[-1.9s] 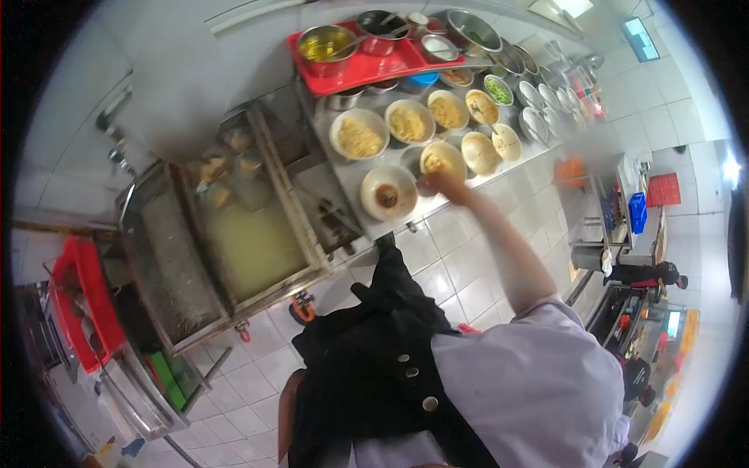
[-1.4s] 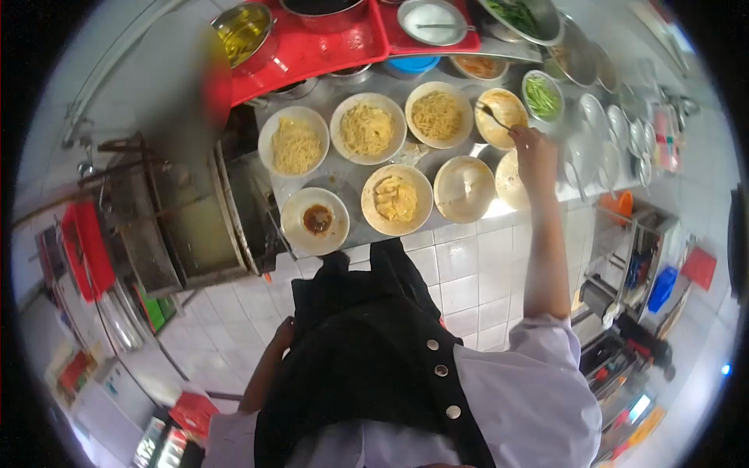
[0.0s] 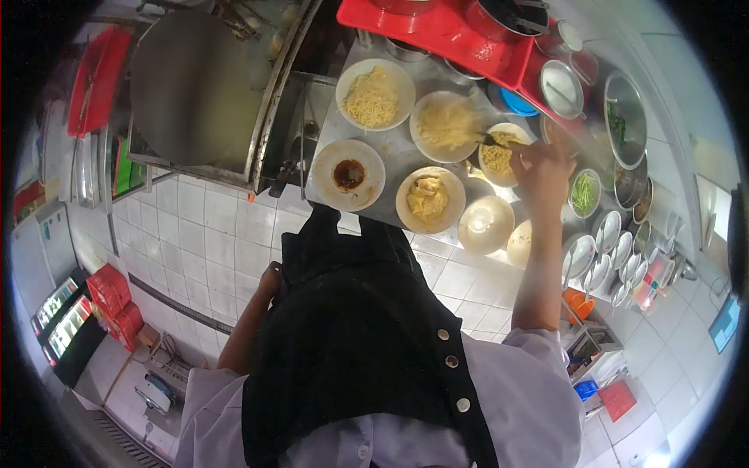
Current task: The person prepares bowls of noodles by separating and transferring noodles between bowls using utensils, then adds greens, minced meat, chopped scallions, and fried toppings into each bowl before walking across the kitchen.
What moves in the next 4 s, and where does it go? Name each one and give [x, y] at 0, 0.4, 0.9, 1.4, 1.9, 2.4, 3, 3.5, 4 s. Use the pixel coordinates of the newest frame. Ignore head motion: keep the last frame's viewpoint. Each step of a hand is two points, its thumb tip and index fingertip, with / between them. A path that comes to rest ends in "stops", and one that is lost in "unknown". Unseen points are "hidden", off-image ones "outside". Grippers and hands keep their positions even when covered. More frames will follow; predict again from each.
metal fork: [496, 142] [469, 129] [470, 134] [469, 139] [466, 145] [469, 141] [469, 140] [512, 150] [460, 135]
left hand: [283, 269]/[280, 267] [284, 271]/[282, 268] [287, 274]/[283, 268] [290, 275]/[284, 269] [292, 276]/[286, 269] [292, 276]/[287, 270] [290, 272]/[287, 265] [291, 269]/[286, 261] [301, 258]/[295, 252]
right hand: [514, 154]/[511, 144] [487, 138]/[483, 130] [481, 141]/[479, 136] [485, 145]/[482, 136] [481, 142]/[479, 136] [488, 145]/[486, 137] [481, 140]/[480, 134] [526, 165]/[524, 156] [485, 142]/[484, 133]

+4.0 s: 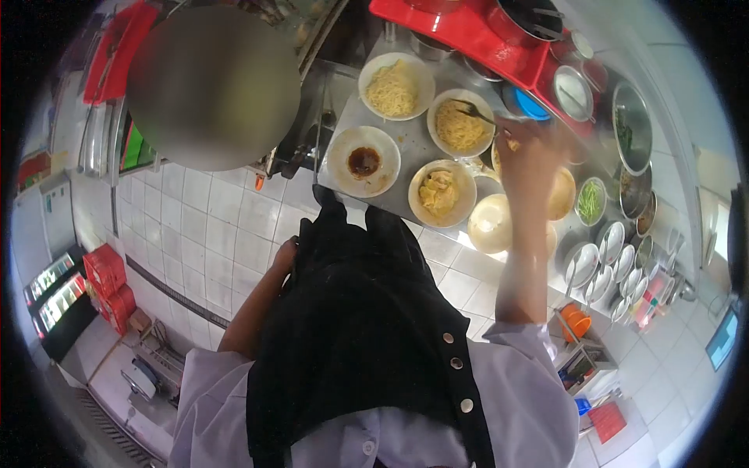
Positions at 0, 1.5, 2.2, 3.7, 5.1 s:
metal fork: [480, 116] [415, 87] [435, 89] [426, 90] [426, 86]
left hand: [304, 247]/[299, 241] [291, 253]/[291, 252] [290, 257]/[290, 257] [287, 284]/[286, 283] [281, 273]/[283, 274]
right hand: [500, 131]/[500, 123] [424, 93]/[422, 87] [453, 93]/[451, 87] [447, 99]/[447, 91] [444, 94]/[442, 84]

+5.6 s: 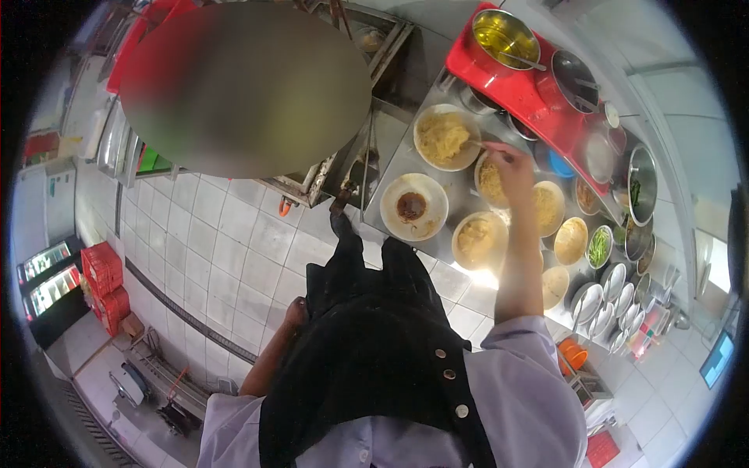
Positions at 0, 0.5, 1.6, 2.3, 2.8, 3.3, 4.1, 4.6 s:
metal fork: [475, 143] [464, 139] [450, 152] [593, 287] [614, 323] [663, 339] [628, 295] [627, 296]
cream mixing bowl for thin noodles: [447, 137] [447, 137] [443, 134] [543, 247] [594, 301] [612, 297] [625, 288] [638, 290]
portion of thin yellow noodles: [444, 137] [438, 138] [435, 134] [541, 245] [590, 299] [644, 321] [616, 281] [615, 280]
left hand: [305, 300]/[306, 300] [306, 298]/[308, 299] [434, 102]/[431, 102] [545, 223]/[531, 216] [602, 293]/[594, 280] [620, 288]/[611, 274] [630, 287]/[625, 273] [638, 294]/[641, 282]
right hand: [487, 154]/[485, 146] [471, 145]/[469, 140] [454, 164]/[459, 170] [603, 308]/[603, 298] [618, 331]/[616, 325] [663, 349]/[662, 342] [627, 306]/[628, 299] [627, 307]/[627, 299]

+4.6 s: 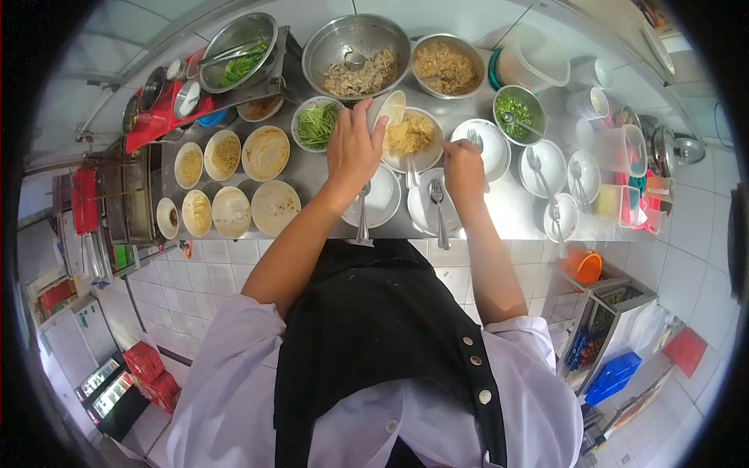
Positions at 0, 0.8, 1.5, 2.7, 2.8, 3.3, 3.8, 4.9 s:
metal fork: [433, 138] [407, 140] [431, 148] [184, 200] [180, 202] [175, 219] [202, 219] [210, 226]
cream mixing bowl for thin noodles: [387, 116] [261, 154] [157, 176] [165, 167] stops
cream mixing bowl for wontons: [197, 213] [197, 213] [197, 213] [193, 217] [191, 217] [183, 217] [216, 212] [213, 214]
portion of yellow wontons: [200, 213] [200, 213] [200, 213] [197, 216] [195, 216] [184, 221] [212, 217] [215, 221]
left hand: [385, 121]/[368, 101] [221, 170]/[236, 157] [141, 182]/[150, 177] [180, 228]/[192, 223] [178, 230]/[189, 224] [162, 222]/[174, 212] [183, 205]/[204, 197] [182, 206]/[197, 192]
right hand: [452, 153]/[444, 143] [426, 151]/[426, 142] [448, 161]/[455, 155] [192, 204]/[196, 201] [187, 205]/[192, 203] [185, 223]/[179, 217] [213, 228]/[209, 219] [224, 239]/[216, 230]

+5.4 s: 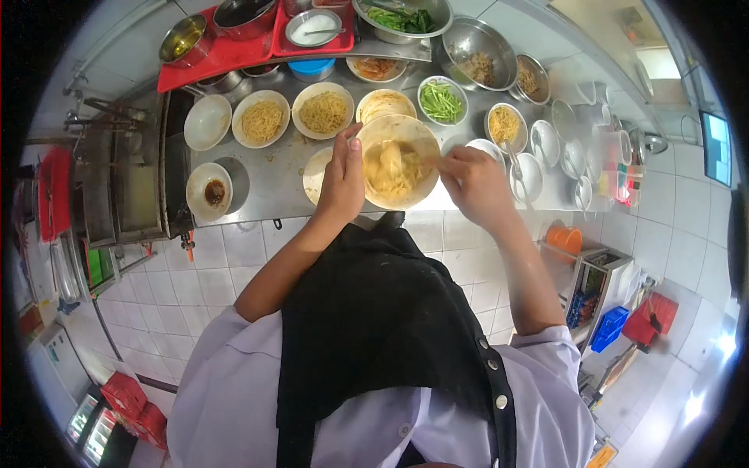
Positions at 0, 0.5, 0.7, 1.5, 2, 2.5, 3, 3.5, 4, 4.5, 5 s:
metal fork: [421, 163] [426, 168] [415, 174] [430, 176] [425, 166] [526, 169] [511, 160] [505, 165] [506, 173] stops
cream mixing bowl for wontons: [398, 161] [393, 156] [385, 151] [395, 158] [404, 151] [493, 160] [496, 144] [500, 144] [503, 137] [485, 124] [285, 202]
portion of yellow wontons: [393, 168] [392, 166] [378, 160] [395, 166] [397, 163] [479, 161] [476, 143] [475, 153] [470, 161] [470, 160] [478, 162]
left hand: [353, 140]/[361, 127] [353, 138]/[358, 128] [340, 137]/[351, 128] [351, 131]/[366, 125] [369, 130]/[373, 123] [474, 136]/[474, 128] [491, 131]/[488, 117] [497, 145]/[501, 123] [500, 138]/[499, 114] [471, 120]/[458, 104] [263, 228]/[267, 214]
right hand: [454, 171]/[437, 160] [458, 175]/[445, 167] [457, 184]/[442, 173] [472, 173]/[459, 165] [456, 181]/[444, 168] [550, 195]/[543, 181] [532, 173]/[523, 165] [518, 180]/[510, 172] [518, 182]/[512, 174] [512, 181]/[507, 176] [514, 178]/[511, 180]

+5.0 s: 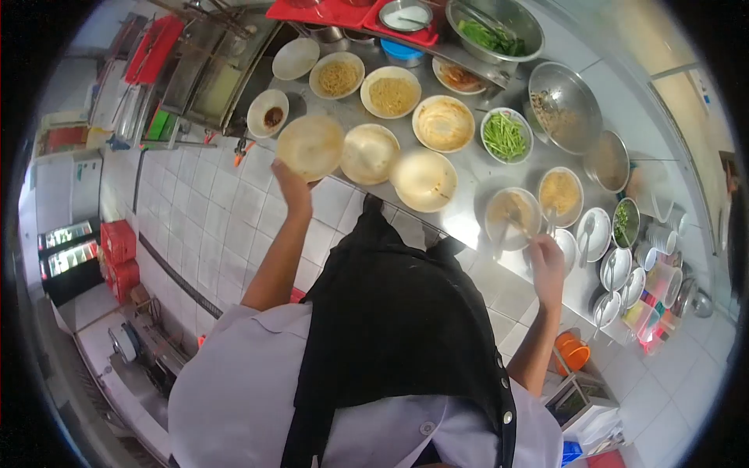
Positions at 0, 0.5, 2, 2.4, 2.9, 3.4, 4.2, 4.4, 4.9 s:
metal fork: [522, 227] [390, 88] [433, 119] [579, 257] [628, 274] [625, 255] [619, 237] [614, 247] [616, 258]
cream mixing bowl for wontons: [310, 147] [305, 132] stops
cream mixing bowl for thick noodles: [391, 92] [391, 92] [415, 111] [558, 229] [594, 237] [606, 226] [626, 227] [629, 223] [631, 209]
portion of thick yellow noodles: [391, 95] [391, 95] [413, 109] [560, 229] [606, 244] [608, 233] [600, 236] stops
left hand: [282, 158]/[296, 151] [285, 136]/[295, 140] [380, 83]/[387, 87] [552, 189]/[546, 186] [606, 213]/[594, 201] [624, 213]/[612, 196] [640, 222]/[636, 202] [642, 217]/[639, 196] [640, 190]/[631, 173]
right hand: [530, 239]/[527, 240] [402, 86]/[410, 91] [443, 129]/[456, 124] [587, 272]/[589, 270] [630, 289]/[627, 285] [627, 266]/[626, 264] [620, 255]/[620, 251] [618, 264]/[617, 259] [622, 269]/[621, 265]

